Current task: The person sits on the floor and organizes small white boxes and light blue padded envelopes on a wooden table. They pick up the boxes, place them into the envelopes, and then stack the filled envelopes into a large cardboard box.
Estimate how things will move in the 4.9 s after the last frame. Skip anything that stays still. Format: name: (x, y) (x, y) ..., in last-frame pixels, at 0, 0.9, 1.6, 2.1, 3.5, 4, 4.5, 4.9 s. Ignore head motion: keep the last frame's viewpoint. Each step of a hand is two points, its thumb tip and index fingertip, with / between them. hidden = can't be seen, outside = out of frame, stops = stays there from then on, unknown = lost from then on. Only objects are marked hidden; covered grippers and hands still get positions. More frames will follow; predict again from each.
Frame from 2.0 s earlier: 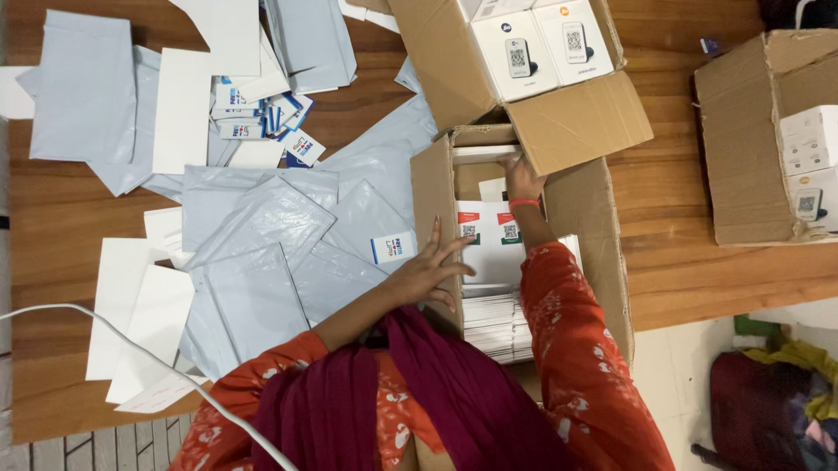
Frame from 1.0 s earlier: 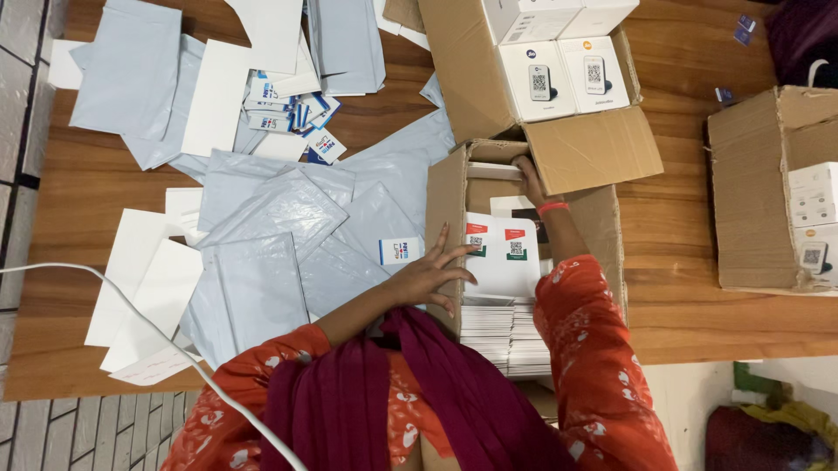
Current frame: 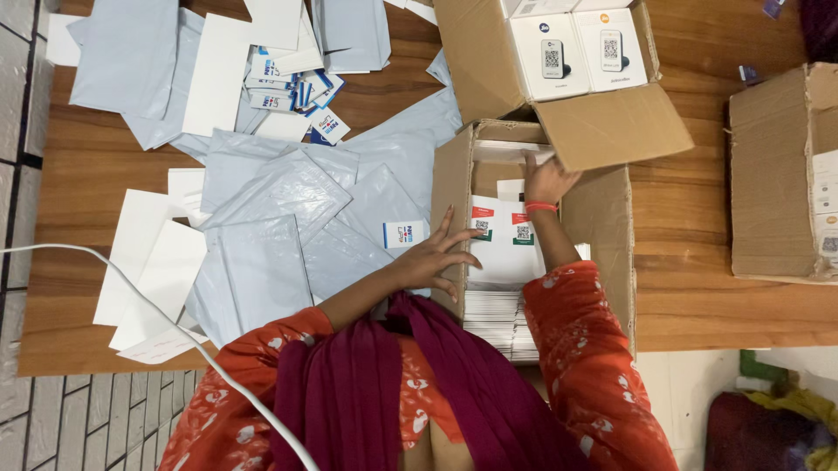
thin stack of white cards: (508, 150) (508, 151) (511, 152) (512, 149) (510, 192) (510, 197) (519, 196) (521, 203)
bunch of long white cards: (278, 21) (278, 21) (278, 21) (278, 21) (278, 21) (278, 21) (278, 21) outside
left hand: (454, 300)/(474, 270) (452, 297)/(474, 269) (453, 301)/(475, 272) (453, 297)/(474, 269) (451, 297)/(472, 267) (450, 297)/(477, 251) (367, 109)/(346, 83) (293, 42)/(316, 53)
right hand: (525, 152)/(565, 146) (541, 154)/(533, 142) (537, 151)/(549, 147) (533, 154)/(556, 142) (553, 190)/(544, 186) (549, 204)/(543, 194) (542, 207)/(551, 185) (545, 257)/(550, 246)

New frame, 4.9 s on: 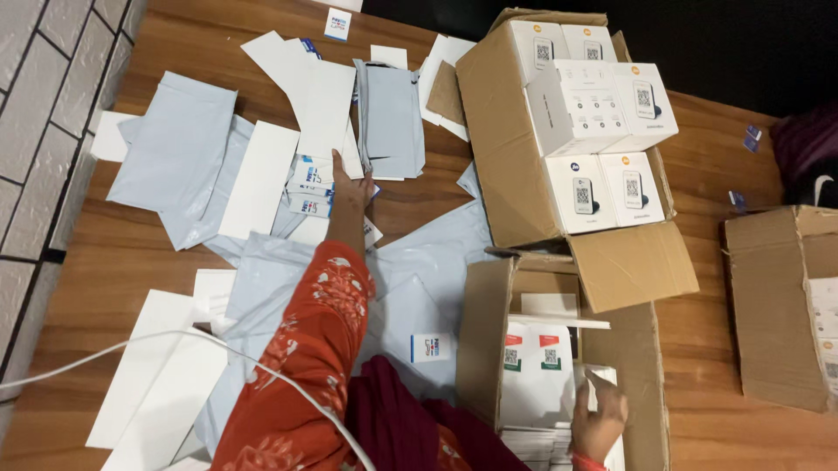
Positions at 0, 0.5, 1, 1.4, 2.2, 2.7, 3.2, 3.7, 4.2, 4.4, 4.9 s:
bunch of long white cards: (318, 102) (305, 87) (357, 206) (435, 329) (375, 388) (364, 353) (367, 358) (512, 391) (540, 293) (542, 295) (538, 306)
left hand: (329, 150)/(346, 157) (343, 136)/(343, 143) (335, 245)/(331, 234) (380, 355)/(376, 326) (357, 333)/(368, 306) (364, 347)/(363, 332) (366, 343)/(363, 334) (386, 329)/(383, 305) (369, 329)/(369, 321) (378, 327)/(381, 321) (383, 333)/(386, 322)
right hand: (588, 383)/(592, 372) (607, 404)/(627, 393) (575, 384)/(586, 374) (447, 359)/(460, 309) (374, 359)/(411, 324) (361, 343)/(392, 311) (370, 348)/(390, 319) (531, 395)/(525, 376) (558, 268)/(557, 274) (560, 279)/(566, 281) (532, 288)/(527, 276)

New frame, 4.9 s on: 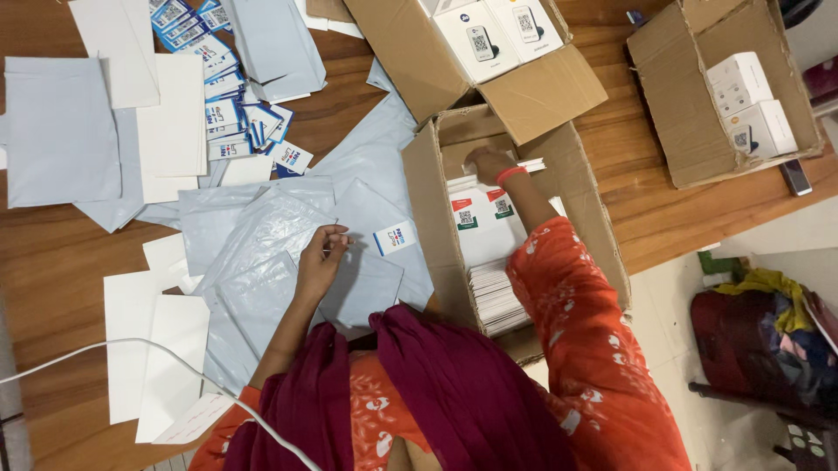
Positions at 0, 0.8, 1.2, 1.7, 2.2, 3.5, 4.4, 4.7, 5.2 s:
bunch of long white cards: (325, 21) (325, 21) (325, 21) (325, 21) (325, 21) outside (303, 43) stops
brown cardboard scrap: (329, 9) (329, 9) (329, 9) (329, 9) outside (360, 34) (343, 68) (340, 59) (356, 24)
stack of folded light blue envelopes: (278, 48) (278, 48) (278, 48) (278, 48) (278, 48) (305, 107) (268, 118) (254, 128) (254, 128)
left hand: (344, 240)/(344, 230) (323, 220)/(303, 197) (276, 219)/(258, 198) (278, 221)/(265, 199) (296, 247)/(285, 227) (294, 249)/(282, 226) (285, 233)/(271, 210) (283, 231)/(270, 208) (267, 232)/(259, 210)
right hand: (475, 167)/(469, 158) (444, 170)/(439, 150) (366, 165)/(357, 144) (309, 35)/(322, 20) outside (296, 16)/outside (281, 130)/(306, 104) (343, 98)/(349, 67) (381, 47)/(379, 41)

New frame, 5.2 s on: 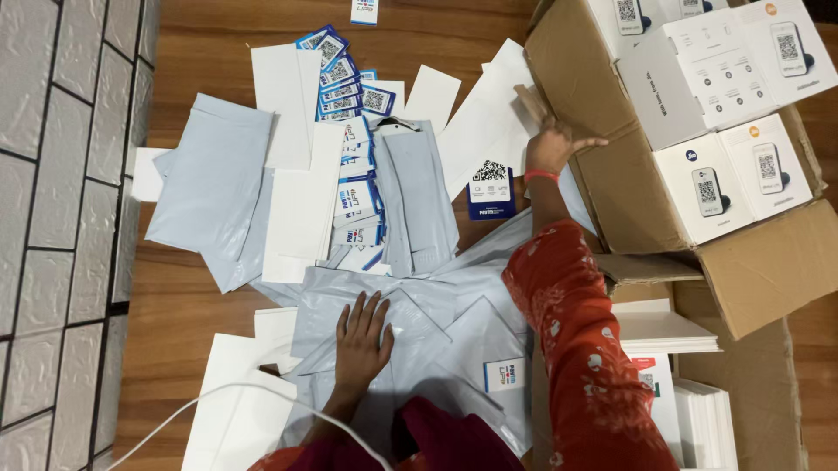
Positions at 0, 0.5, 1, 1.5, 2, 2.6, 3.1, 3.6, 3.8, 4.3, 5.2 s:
bunch of long white cards: (484, 120) (484, 120) (467, 115) (468, 80) (562, 289) (368, 428) (374, 393) (337, 416) (356, 417) (350, 416) (762, 293)
brown cardboard scrap: (537, 109) (556, 92) (521, 128) stops
left hand: (387, 326)/(385, 300) (369, 331)/(367, 304) (371, 328)/(372, 303) (373, 327)/(373, 302) (375, 340)/(369, 317) (384, 401)/(339, 358) (368, 380)/(380, 368) (320, 384)/(376, 389) (323, 379)/(379, 376) (378, 429)/(394, 394) (375, 404)/(329, 370)
right hand: (552, 133)/(550, 125) (542, 100)/(537, 74) (458, 121)/(508, 121) (470, 97)/(479, 97) (534, 279)/(638, 245) (382, 390)/(439, 352) (375, 413)/(401, 376) (387, 429)/(402, 421) (420, 442)/(434, 439) outside/(363, 447) (751, 324)/(765, 306)

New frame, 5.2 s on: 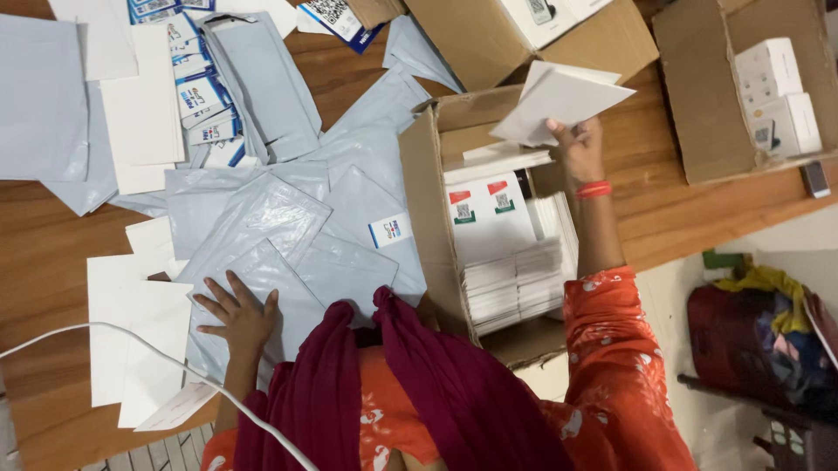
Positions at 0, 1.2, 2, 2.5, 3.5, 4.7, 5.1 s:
bunch of long white cards: (560, 102) (502, 157) (485, 183) stops
bunch of long white cards: (138, 340) (138, 340) (138, 340) (138, 340) (126, 293) (201, 212) (286, 218)
light blue padded envelope: (262, 298) (262, 298) (267, 309) (275, 249) (249, 219) stops
left hand: (278, 292)/(226, 272) (286, 292)/(233, 272) (259, 288)/(192, 305) (258, 242)/(228, 219) (127, 327)/(106, 331) (148, 247)/(156, 226) (256, 267)/(235, 228)
right hand: (549, 125)/(558, 108) (437, 178)/(435, 174) (448, 162)/(454, 150) (287, 272)/(313, 227) (215, 287)/(169, 284) (266, 221)/(274, 190) (272, 239)/(286, 208)

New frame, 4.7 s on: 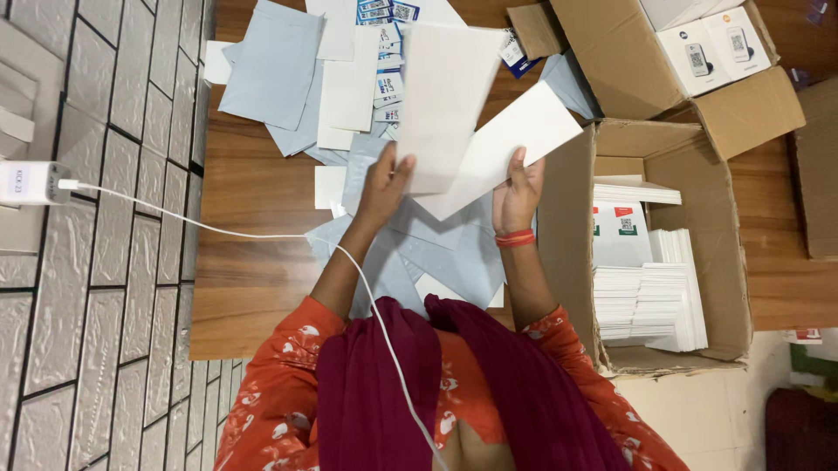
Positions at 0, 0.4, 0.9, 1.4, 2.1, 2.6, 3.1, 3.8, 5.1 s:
bunch of long white cards: (465, 137) (512, 163) (538, 234) (525, 236) (533, 221) (528, 195) (567, 158) (547, 141) (685, 169)
few cream-white long cards: (348, 86) (348, 86) (348, 86) (348, 86) (371, 66) (386, 83) (479, 72) hidden hidden
folded white QR code card: (340, 304) (340, 304) (422, 233) (434, 231) stops
left hand: (411, 157)/(411, 145) (468, 200)/(462, 164) (431, 282)/(427, 214) (445, 147)/(437, 118) (381, 103)/(331, 94) (377, 123)/(361, 117) (458, 155)/(442, 146) (509, 158)/(498, 133) (420, 260)/(397, 215)
right hand: (524, 152)/(526, 132) (498, 176)/(502, 158) (539, 233)/(549, 225) (526, 235)/(538, 225) (537, 221)/(546, 217) (527, 204)/(534, 201) (584, 175)/(584, 156) (523, 162)/(540, 145) (703, 180)/(695, 170)

